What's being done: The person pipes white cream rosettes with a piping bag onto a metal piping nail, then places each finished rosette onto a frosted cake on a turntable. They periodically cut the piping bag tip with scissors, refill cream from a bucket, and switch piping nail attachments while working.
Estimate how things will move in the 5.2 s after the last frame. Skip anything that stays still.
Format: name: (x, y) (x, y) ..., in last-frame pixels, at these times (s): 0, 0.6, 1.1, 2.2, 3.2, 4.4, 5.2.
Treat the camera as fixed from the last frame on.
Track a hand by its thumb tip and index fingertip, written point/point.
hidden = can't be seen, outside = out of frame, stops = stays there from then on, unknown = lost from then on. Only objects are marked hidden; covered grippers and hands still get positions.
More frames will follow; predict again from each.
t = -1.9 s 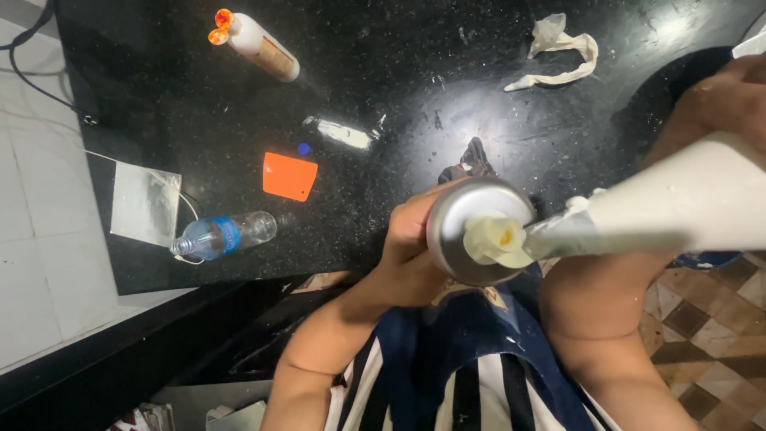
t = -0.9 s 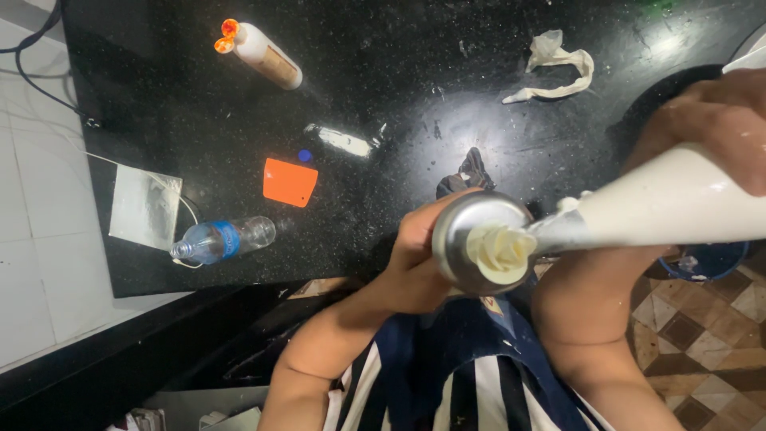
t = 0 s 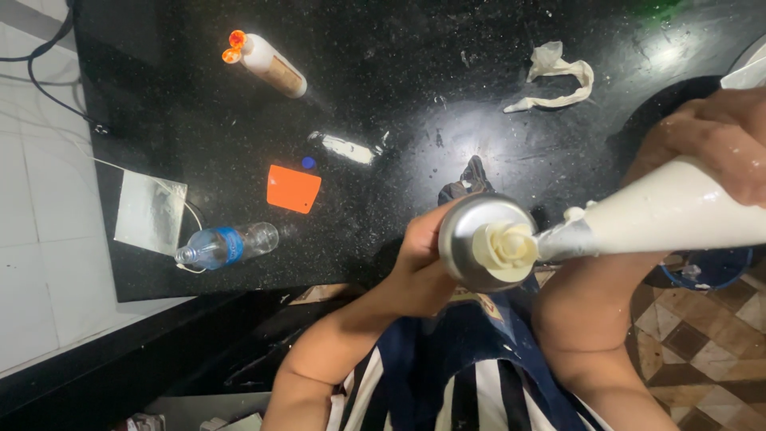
metal piping nail: (487, 242) (489, 247) (490, 247) (494, 254) (416, 215) (732, 7) outside
filled white piping bag: (664, 213) (660, 219) (669, 223) (664, 226) (600, 233) outside outside
left hand: (481, 248)/(497, 210) (482, 255)/(500, 229) (485, 256)/(499, 222) (498, 271)/(519, 238) (419, 220)/(422, 202) (725, 22)/outside outside
right hand: outside outside outside outside (689, 200)/(669, 225) outside outside

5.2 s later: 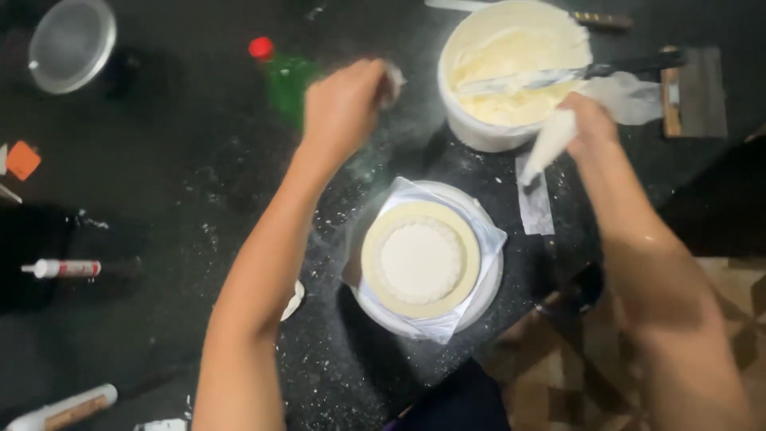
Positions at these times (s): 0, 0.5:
metal piping nail: (389, 84) (260, 409)
white bucket of cream: (515, 74) (395, 29)
left hand: (375, 90)/(382, 89) (262, 415)/(261, 409)
right hand: (562, 98)/(559, 92) (442, 85)/(439, 81)

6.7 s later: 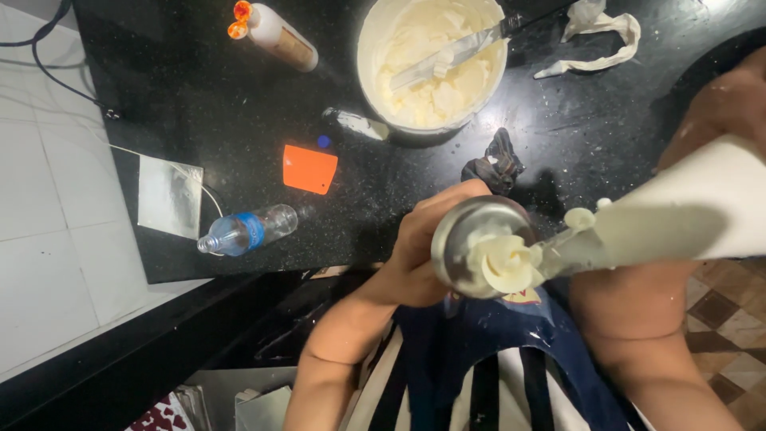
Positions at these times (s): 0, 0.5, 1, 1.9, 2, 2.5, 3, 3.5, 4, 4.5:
metal piping nail: (482, 244) (489, 240) (490, 240) (498, 239) (501, 238) (499, 247) (498, 249) (497, 238) (446, 156) (406, 149)
filled white piping bag: hidden hidden (679, 196) (698, 198) (698, 201) (708, 198) (708, 208) (692, 188) (580, 170) (540, 163)
piped cream rose: (506, 262) (518, 251) (508, 264) (520, 253) (521, 255) (520, 263) (520, 269) (510, 265) (460, 155) (417, 150)
left hand: (497, 264)/(506, 229) (505, 261)/(515, 220) (507, 266)/(518, 225) (509, 259)/(524, 224) (509, 257)/(525, 223) (507, 265)/(533, 229) (500, 258)/(527, 235) (496, 247)/(526, 219) (445, 167)/(449, 139) (402, 158)/(403, 130)

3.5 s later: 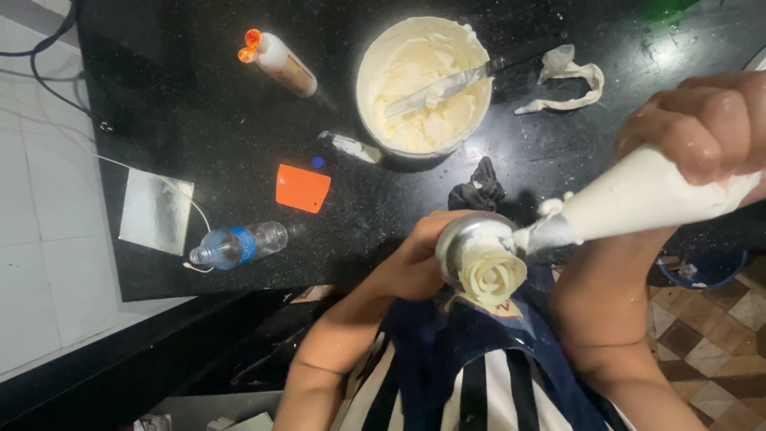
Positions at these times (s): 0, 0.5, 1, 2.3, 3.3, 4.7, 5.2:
metal piping nail: (479, 250) (432, 183) (394, 178) (229, 151) (246, 164) (253, 174) (262, 175)
filled white piping bag: (640, 198) (552, 198) (509, 191) (404, 188) stops
piped cream rose: (492, 274) (444, 182) (404, 179) (226, 143) (253, 155) (266, 171) (277, 174)
red and white color spray bottle: hidden hidden hidden outside (441, 10) hidden hidden
left hand: (478, 258)/(503, 232) (431, 193)/(434, 168) (391, 186)/(391, 161) (230, 160)/(225, 143) (248, 167)/(241, 145) (251, 175)/(258, 155) (262, 178)/(269, 156)
right hand: outside/(761, 168) (524, 192)/(536, 193) (520, 169)/(534, 168) outside outside unknown

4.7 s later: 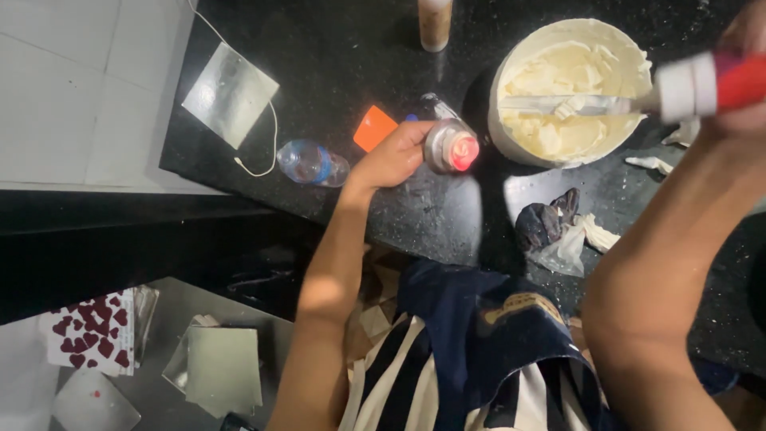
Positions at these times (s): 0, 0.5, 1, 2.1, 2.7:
metal piping nail: (446, 146) (455, 152) (460, 124) (476, 160) (486, 218)
piped cream rose: (462, 150) (470, 158) (471, 112) (479, 152) (489, 224)
red and white color spray bottle: hidden hidden (712, 134) (712, 147) (707, 189)
left hand: (444, 145)/(464, 132) (453, 154)/(474, 138) (461, 126)/(469, 105) (476, 163)/(489, 136) (481, 233)/(509, 211)

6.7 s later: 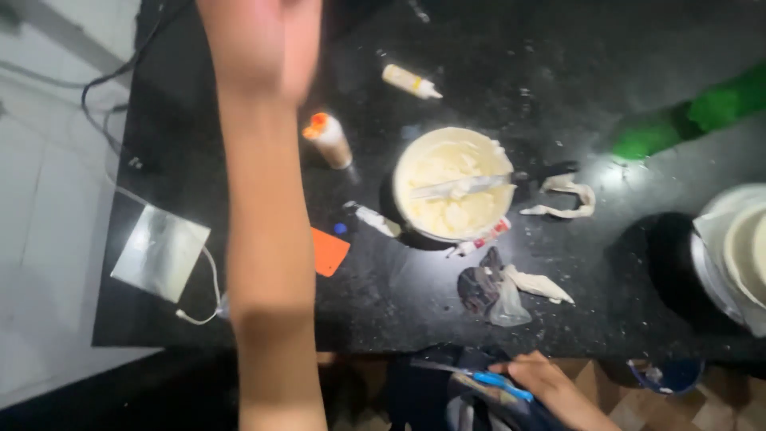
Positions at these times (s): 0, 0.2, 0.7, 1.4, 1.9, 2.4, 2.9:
metal piping nail: hidden (454, 200) (712, 428) outside outside (727, 404) (760, 412)
piped cream rose: hidden (436, 191) outside outside outside outside outside
blue-handled scissors: (479, 376) (518, 421) outside outside outside outside outside
left hand: outside (436, 211)/(442, 168) outside/(724, 402) outside outside/(714, 428) (738, 414)/(727, 388) outside/(763, 395)
right hand: (514, 368)/(493, 369) outside/(517, 409) outside outside outside outside outside

